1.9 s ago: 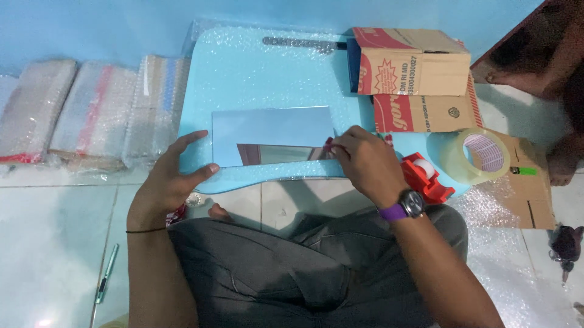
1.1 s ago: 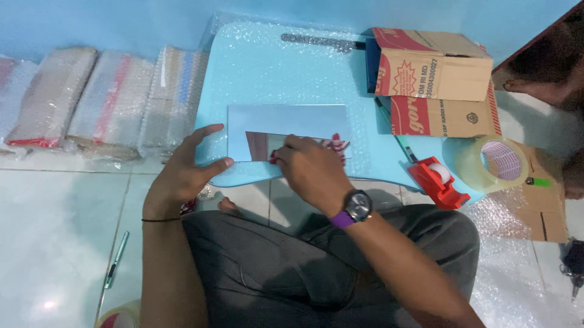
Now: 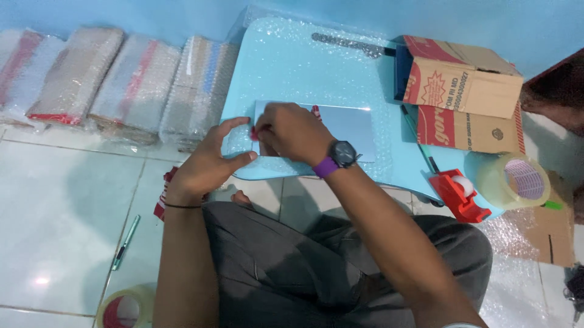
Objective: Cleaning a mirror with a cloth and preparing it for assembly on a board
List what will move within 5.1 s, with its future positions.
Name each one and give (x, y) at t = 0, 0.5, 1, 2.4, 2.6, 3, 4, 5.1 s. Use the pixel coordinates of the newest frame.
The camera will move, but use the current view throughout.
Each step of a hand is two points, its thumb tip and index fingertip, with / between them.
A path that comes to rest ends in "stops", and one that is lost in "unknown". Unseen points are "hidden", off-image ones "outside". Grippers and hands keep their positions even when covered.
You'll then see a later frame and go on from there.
red and white checked cloth: (288, 125) (288, 134) (299, 126) (300, 133) (294, 129) (290, 136) (295, 139) (296, 139)
right hand: (262, 134)/(258, 134) (264, 149)/(261, 147) (269, 139)/(267, 136) (268, 148)/(267, 148) (262, 148)/(262, 148) (259, 151)/(259, 151) (262, 152)/(262, 155) (259, 150)/(258, 149)

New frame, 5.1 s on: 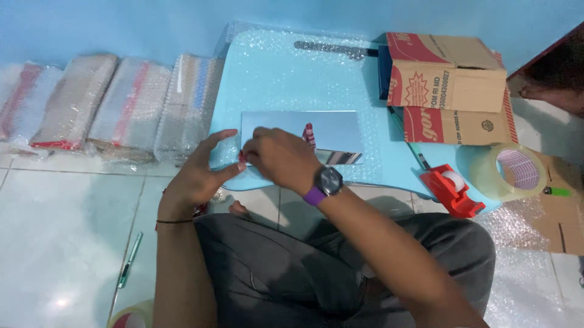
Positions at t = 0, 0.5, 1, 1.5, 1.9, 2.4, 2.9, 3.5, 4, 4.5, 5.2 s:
red and white checked cloth: (283, 145) (281, 141) (284, 120) (286, 122) (290, 148) (283, 130) (284, 111) (282, 110) (285, 111) (293, 141) (296, 148)
right hand: (247, 158)/(247, 158) (251, 158)/(250, 157) (254, 127)/(252, 126) (257, 133)/(253, 129) (259, 164)/(256, 163) (254, 142)/(251, 138) (256, 117)/(252, 115) (253, 116)/(249, 113) (257, 115)/(254, 113) (261, 153)/(258, 149) (266, 162)/(265, 156)

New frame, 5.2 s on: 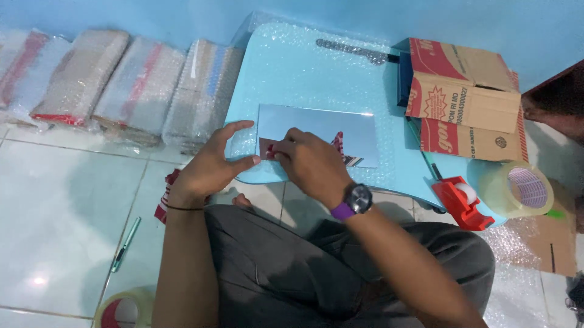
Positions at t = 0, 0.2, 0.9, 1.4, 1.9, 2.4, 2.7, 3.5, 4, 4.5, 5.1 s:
red and white checked cloth: (310, 147) (315, 123) (311, 122) (300, 144) (291, 123) (306, 100) (301, 136) (302, 118) (341, 135) (295, 147) (377, 158)
right hand: (279, 158)/(278, 152) (284, 123)/(283, 117) (280, 129)/(277, 125) (272, 161)/(267, 157) (264, 136)/(260, 132) (273, 115)/(269, 107) (275, 165)/(260, 147) (263, 151)/(265, 115) (304, 170)/(309, 130) (232, 189)/(257, 139) (323, 181)/(347, 139)

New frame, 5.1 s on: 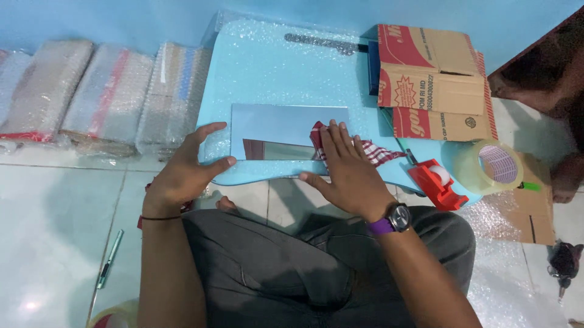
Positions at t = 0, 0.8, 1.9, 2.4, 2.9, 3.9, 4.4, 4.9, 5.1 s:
red and white checked cloth: (351, 149) (279, 160) (329, 145) (308, 132) (337, 130) (348, 131) (273, 135) (318, 135) (260, 141)
left hand: (232, 155)/(223, 120) (239, 159)/(224, 123) (234, 159)/(225, 123) (236, 156)/(223, 120) (234, 163)/(223, 123) stops
right hand: (300, 176)/(322, 132) (259, 184)/(245, 158) (305, 151)/(296, 139) (279, 142)/(279, 121) (316, 148)/(307, 125) (320, 142)/(324, 110) (251, 161)/(244, 135) (290, 136)/(285, 118) (225, 157)/(219, 138)

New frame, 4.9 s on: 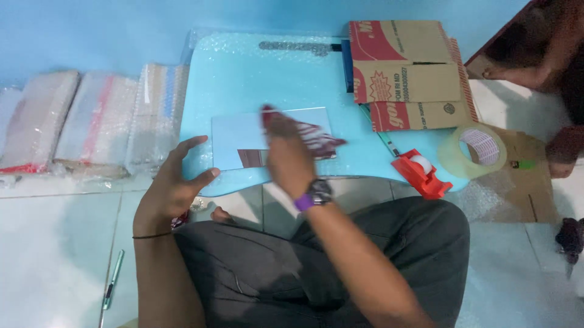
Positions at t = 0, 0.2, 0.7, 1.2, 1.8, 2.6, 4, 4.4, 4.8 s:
red and white checked cloth: (300, 135) (243, 146) (309, 115) (252, 137) (295, 151) (343, 153) (330, 230) (310, 216) (342, 243)
red tape dispenser: (421, 174) (421, 174) (421, 174) (421, 174) (421, 174) (421, 174) (295, 186) (297, 188) (320, 205)
left hand: (221, 170)/(205, 135) (219, 170)/(205, 135) (214, 178)/(211, 142) (223, 166)/(203, 133) (216, 171)/(203, 136) (217, 170)/(204, 137) (296, 205)/(285, 182) (288, 185)/(282, 170) (307, 209)/(302, 191)
right hand: (272, 139)/(267, 121) (209, 166)/(202, 148) (284, 133)/(281, 108) (230, 163)/(212, 143) (279, 170)/(258, 163) (337, 161)/(314, 156) (320, 194)/(319, 203) (301, 198)/(304, 197) (328, 218)/(333, 198)

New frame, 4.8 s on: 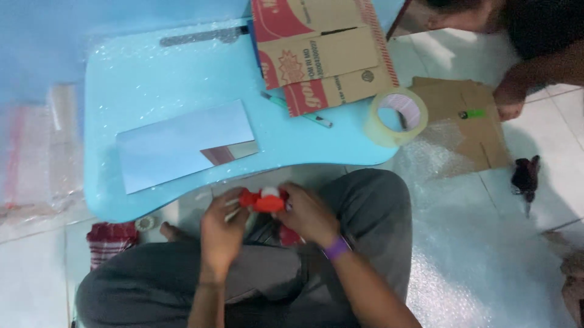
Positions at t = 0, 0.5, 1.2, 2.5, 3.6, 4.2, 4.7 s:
red and white checked cloth: (291, 233) (372, 194) (303, 227) (210, 146) (224, 130) (218, 133) (221, 119)
red tape dispenser: (264, 200) (361, 151) (355, 141) stops
left hand: (249, 207)/(243, 189) (341, 157)/(344, 126) (311, 233)/(315, 213) (224, 163)/(227, 144) (239, 150)/(243, 121) (237, 151)/(236, 124) (239, 140)/(243, 108)
right hand: (271, 212)/(278, 189) (361, 173)/(377, 155) (321, 187)/(317, 167) (266, 131)/(251, 111) (269, 137)/(254, 104) (255, 144)/(252, 126) (253, 153)/(253, 123)

